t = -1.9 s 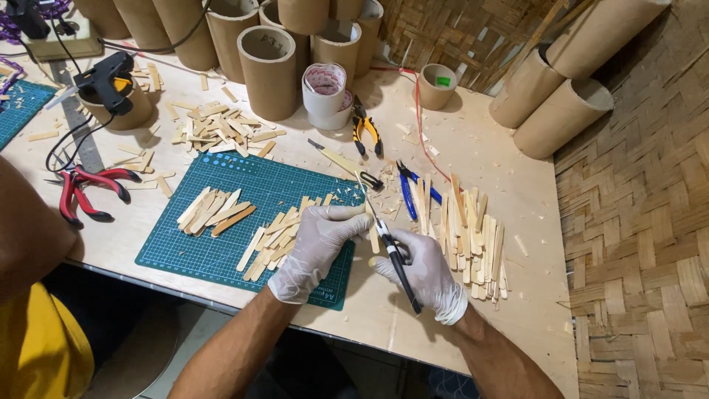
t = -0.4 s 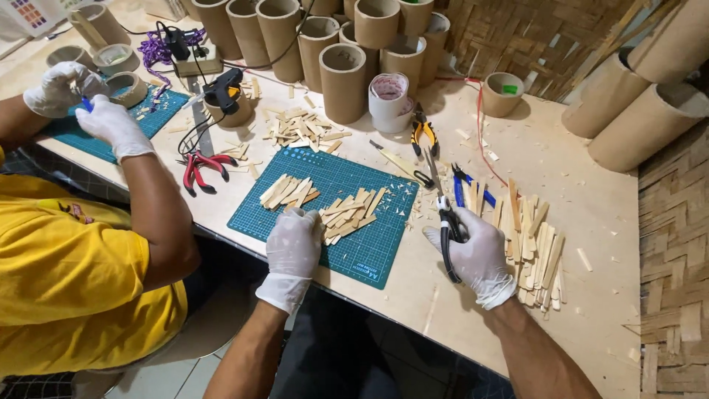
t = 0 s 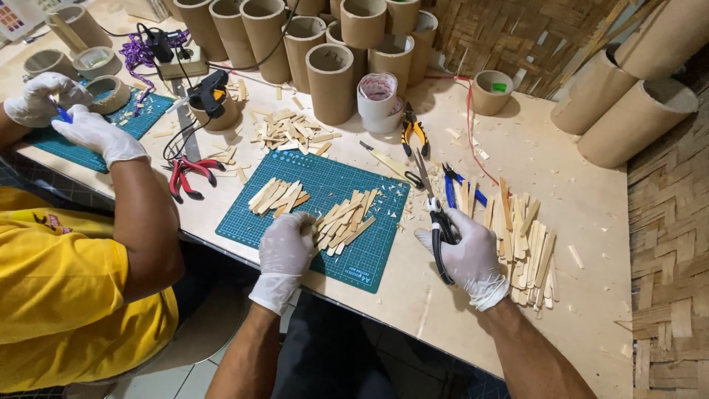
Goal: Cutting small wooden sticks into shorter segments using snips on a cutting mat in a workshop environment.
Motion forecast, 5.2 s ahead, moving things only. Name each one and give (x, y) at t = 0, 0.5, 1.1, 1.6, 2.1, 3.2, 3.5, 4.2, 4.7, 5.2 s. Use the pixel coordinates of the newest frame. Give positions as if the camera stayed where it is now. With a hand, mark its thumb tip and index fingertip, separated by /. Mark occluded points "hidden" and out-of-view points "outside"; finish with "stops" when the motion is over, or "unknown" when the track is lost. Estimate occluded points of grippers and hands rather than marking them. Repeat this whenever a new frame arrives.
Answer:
black-handled scissors: (434, 211) (432, 213) (430, 218) (427, 219) (430, 221) (428, 224) (429, 223) (431, 228) (439, 217) (428, 224)
flat wooden stick: hidden (402, 205) (415, 205) (414, 208) (413, 207) (413, 210) (414, 210) (415, 211) (407, 196) (404, 203)
left hand: (312, 228)/(314, 222) (404, 201)/(404, 195) (419, 201)/(415, 191) (417, 203)/(412, 193) (417, 201)/(413, 192) (417, 202)/(413, 193) (418, 204)/(414, 195) (417, 203)/(411, 195) (415, 198)/(407, 186) (411, 190)/(405, 186)
right hand: (416, 229)/(430, 217) (417, 241)/(420, 224) (417, 244)/(417, 229) (409, 240)/(412, 221) (414, 245)/(414, 234) (407, 242)/(411, 223) (406, 246)/(411, 226) (411, 235)/(419, 231) (416, 231)/(425, 221) (407, 244)/(413, 233)

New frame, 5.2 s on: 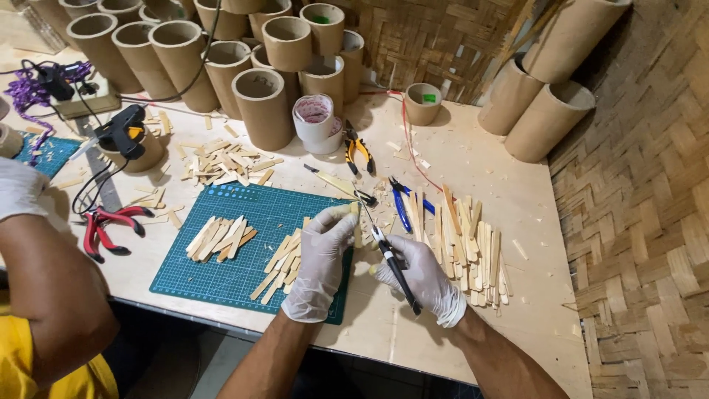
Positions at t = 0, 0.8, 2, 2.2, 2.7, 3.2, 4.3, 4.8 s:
black-handled scissors: (383, 244) (380, 242) (381, 240) (386, 237) (395, 226) stops
flat wooden stick: (357, 225) (361, 230) (365, 230) (364, 227) hidden hidden (235, 245) (235, 245)
left hand: (362, 211)/(355, 207) (367, 219)/(361, 215) (372, 221)/(366, 216) (368, 218)/(362, 213) (294, 216)/(289, 203) (293, 243)/(290, 234) (333, 245)/(330, 248) (365, 211)/(360, 205)
right hand: (365, 269)/(370, 255) (364, 270)/(369, 253) (370, 253)/(376, 244) (367, 252)/(374, 239) (378, 250)/(387, 227) (374, 249)/(385, 231) (379, 252)/(384, 233) (375, 253)/(380, 240)

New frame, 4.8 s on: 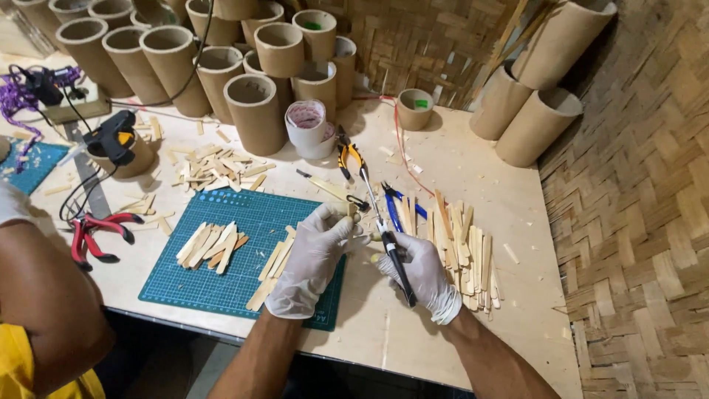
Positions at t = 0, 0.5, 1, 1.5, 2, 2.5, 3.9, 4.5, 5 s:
black-handled scissors: (385, 235) (374, 240) (374, 244) (376, 247) (376, 247) (384, 239) (377, 248) stops
flat wooden stick: (351, 215) (356, 232) (357, 236) stops
left hand: (357, 217)/(353, 210) (367, 223)/(359, 214) stops
right hand: (367, 258)/(373, 246) (362, 271)/(367, 263) (361, 275)/(361, 259) (360, 266)/(362, 255) (359, 267)/(364, 255) (365, 257)/(372, 247) (362, 270)/(368, 253) stops

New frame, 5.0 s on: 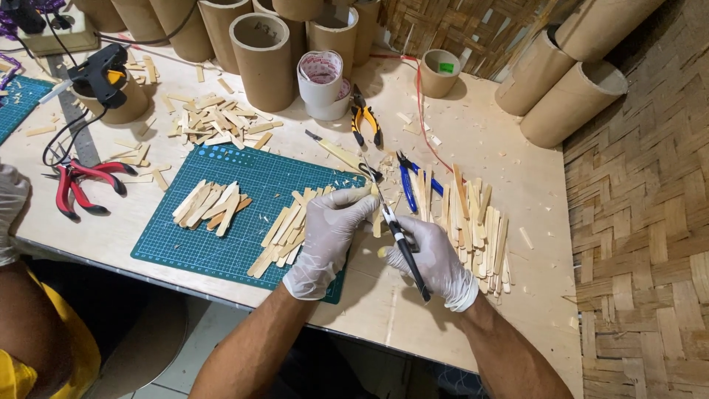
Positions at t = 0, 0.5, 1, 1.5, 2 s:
black-handled scissors: (393, 224) (394, 225) (415, 211) stops
flat wooden stick: (377, 211) (377, 212) (362, 196) hidden hidden
left hand: (382, 198)/(372, 192) (383, 199)/(370, 191) (365, 190)/(354, 175) (218, 194)/(213, 183) (243, 210)/(201, 202)
right hand: (373, 250)/(380, 234) (376, 246)/(385, 241) (392, 222)/(402, 206) (396, 223)/(410, 196) (392, 220)/(406, 202)

